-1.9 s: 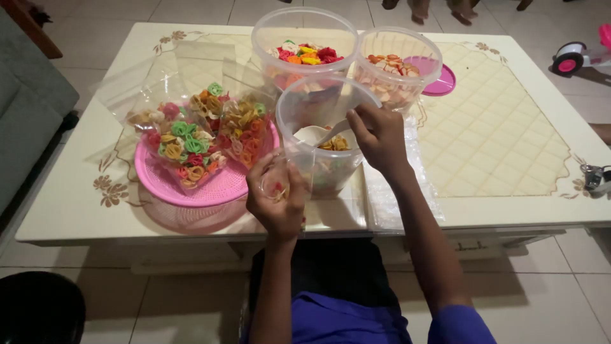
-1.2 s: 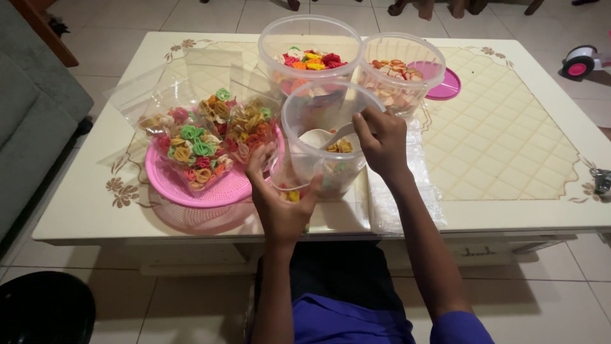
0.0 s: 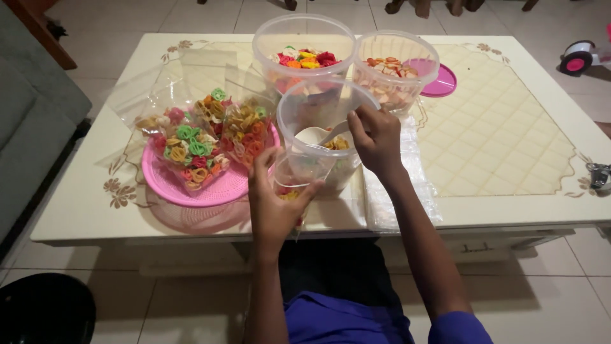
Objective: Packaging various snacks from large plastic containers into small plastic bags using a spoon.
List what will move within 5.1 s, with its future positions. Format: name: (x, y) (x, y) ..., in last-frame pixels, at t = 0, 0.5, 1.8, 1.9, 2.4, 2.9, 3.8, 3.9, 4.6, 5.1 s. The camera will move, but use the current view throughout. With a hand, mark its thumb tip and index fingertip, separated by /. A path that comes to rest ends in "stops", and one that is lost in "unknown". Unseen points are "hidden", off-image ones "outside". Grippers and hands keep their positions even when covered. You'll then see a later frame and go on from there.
white plastic spoon: (327, 136) (329, 134) (323, 140) (326, 136) (340, 123) (364, 145) (359, 137) (353, 123) (349, 134) (365, 131)
small clear snack bag: (294, 185) (295, 195) (289, 190) (289, 192) (298, 187) (304, 183) (307, 183) (306, 184) (274, 190) (285, 192)
left hand: (320, 184)/(275, 149) (307, 187)/(288, 161) (299, 179)/(260, 155) (302, 180)/(263, 154) (320, 188)/(277, 150) (325, 187)/(284, 148) (320, 180)/(289, 150) (318, 181)/(290, 150) (282, 182)/(260, 157) (300, 189)/(279, 165)
right hand: (350, 112)/(354, 126) (351, 112)/(355, 125) (363, 128)/(344, 123) (362, 117)/(354, 120) (398, 106)/(392, 112) (440, 145)/(432, 141) (436, 128)/(420, 124) (428, 100)/(416, 102) (379, 103)/(376, 114) (426, 95)/(416, 107)

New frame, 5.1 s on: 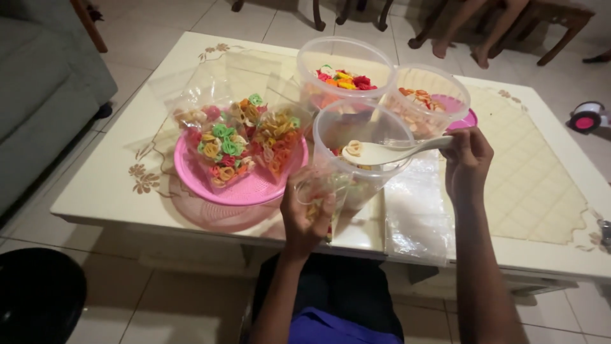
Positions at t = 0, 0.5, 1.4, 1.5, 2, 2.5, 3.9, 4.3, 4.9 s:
white plastic spoon: (396, 152) (403, 136) (415, 147) (409, 135) (352, 148) (377, 151) (385, 141) (357, 140) (383, 132)
small clear snack bag: (320, 198) (344, 193) (347, 197) (346, 196) (306, 192) (313, 191) (308, 193) (313, 197) (311, 189)
left hand: (336, 197)/(317, 171) (360, 205)/(332, 165) (359, 208)/(329, 170) (358, 206)/(329, 172) (336, 196)/(283, 170) (340, 193)/(299, 170) (339, 195)/(289, 176) (325, 211)/(285, 169) (327, 196)/(292, 170)
right hand: (462, 126)/(451, 136) (478, 133)/(470, 140) (495, 166)/(491, 164) (483, 142)/(479, 146) (368, 133)/(374, 143) (436, 128)/(424, 136) (417, 138)/(409, 140) (390, 127)/(379, 124) (428, 130)/(419, 129)

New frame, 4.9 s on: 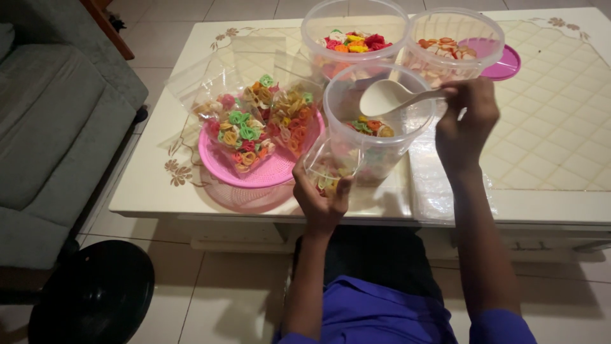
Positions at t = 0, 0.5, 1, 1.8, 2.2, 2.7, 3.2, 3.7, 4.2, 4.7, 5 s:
white plastic spoon: (405, 98) (392, 111) (420, 117) (387, 132) (388, 117) (395, 116) (397, 124) (383, 111) (397, 116) (386, 101) (376, 123)
small clear snack bag: (331, 170) (329, 170) (334, 163) (332, 167) (320, 169) (321, 168) (321, 167) (315, 170) (324, 168) (317, 166) (318, 163)
left hand: (349, 176)/(311, 153) (355, 174)/(307, 141) (361, 175)/(317, 142) (358, 174)/(319, 143) (343, 170)/(311, 143) (344, 169)/(311, 141) (349, 171)/(314, 144) (342, 169)/(304, 142) (352, 174)/(310, 139) (348, 169)/(305, 139) (348, 169)/(304, 138)
right hand: (457, 89)/(446, 90) (453, 79)/(444, 88) (520, 88)/(514, 105) (404, 116)/(403, 123) (447, 94)/(438, 100) (460, 95)/(452, 102) (421, 105)/(415, 111) (439, 86)/(431, 92) (498, 107)/(484, 110) (409, 116)/(402, 114) (400, 110)/(395, 117)

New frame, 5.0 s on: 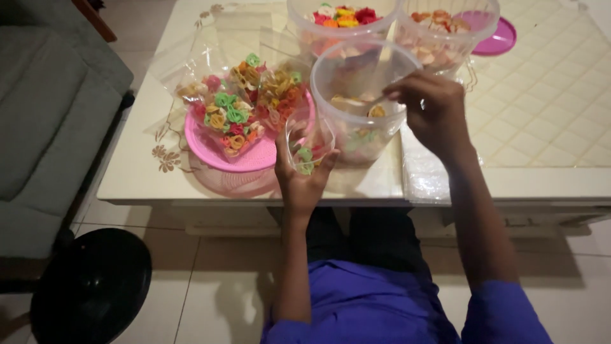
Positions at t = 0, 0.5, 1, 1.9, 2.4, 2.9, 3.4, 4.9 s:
white plastic spoon: (367, 103) (378, 88) (392, 91) (408, 122) (390, 117) (394, 112) hidden (388, 93)
small clear snack bag: (307, 146) (312, 150) (313, 150) (322, 145) (324, 140) (327, 175) (431, 138) (360, 139)
left hand: (338, 151)/(292, 120) (341, 152)/(294, 122) (344, 157)/(299, 126) (352, 150)/(304, 121) (351, 146)/(303, 123) (328, 161)/(313, 143) (418, 126)/(418, 59) (372, 163)/(365, 165)
right hand: (390, 89)/(386, 96) (437, 78)/(430, 77) (459, 79)/(449, 79) (500, 131)/(491, 129) (438, 161)/(435, 157) (408, 120)/(422, 100) (423, 196)/(403, 193) (367, 171)/(369, 155)

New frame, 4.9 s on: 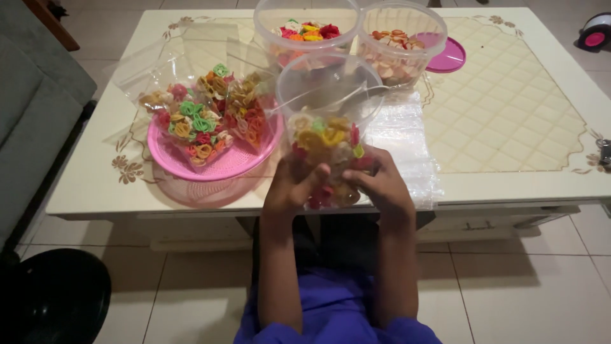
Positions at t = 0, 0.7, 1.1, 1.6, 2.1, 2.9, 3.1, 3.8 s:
small clear snack bag: (327, 145) (341, 143) (349, 144) (418, 142) (454, 132) (372, 129) (365, 143) (369, 152)
left hand: (337, 168)/(331, 169) (357, 198)/(351, 186) (361, 186)/(350, 176) (279, 173)/(271, 194) (15, 26)/outside (355, 175)/(342, 177) (361, 203)/(365, 175) (379, 172)/(370, 181)
right hand: (335, 176)/(336, 161) (352, 191)/(356, 189) (348, 205)/(353, 188) (400, 185)/(379, 157) (409, 149)/(420, 129) (367, 190)/(371, 163) (381, 190)/(368, 153) (363, 166)/(365, 173)

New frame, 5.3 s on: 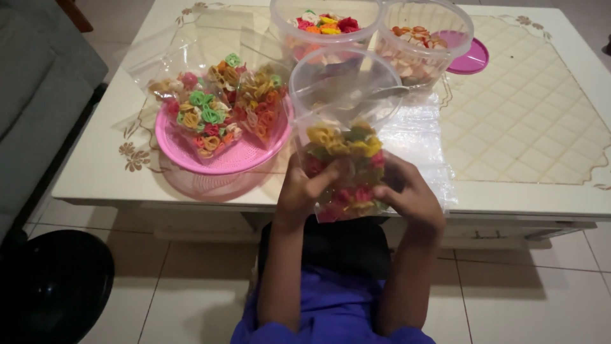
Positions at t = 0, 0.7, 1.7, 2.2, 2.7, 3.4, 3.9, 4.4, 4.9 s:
small clear snack bag: (342, 161) (363, 169) (351, 181) (352, 182) (364, 183) (338, 186) (336, 181) (332, 185) (255, 159)
left hand: (345, 162)/(339, 140) (359, 184)/(364, 164) (378, 164)/(368, 155) (362, 167)/(358, 169) (356, 159)/(370, 175) (322, 159)/(329, 183) (339, 157)/(336, 162) (340, 155)/(331, 150) (215, 126)/(186, 126)
right hand: (367, 193)/(355, 158) (416, 142)/(410, 148) (380, 144)/(377, 157) (365, 160)/(370, 165) (379, 158)/(381, 166) (365, 157)/(364, 163) (369, 147)/(363, 157) (354, 142)/(351, 155) (290, 204)/(289, 154)

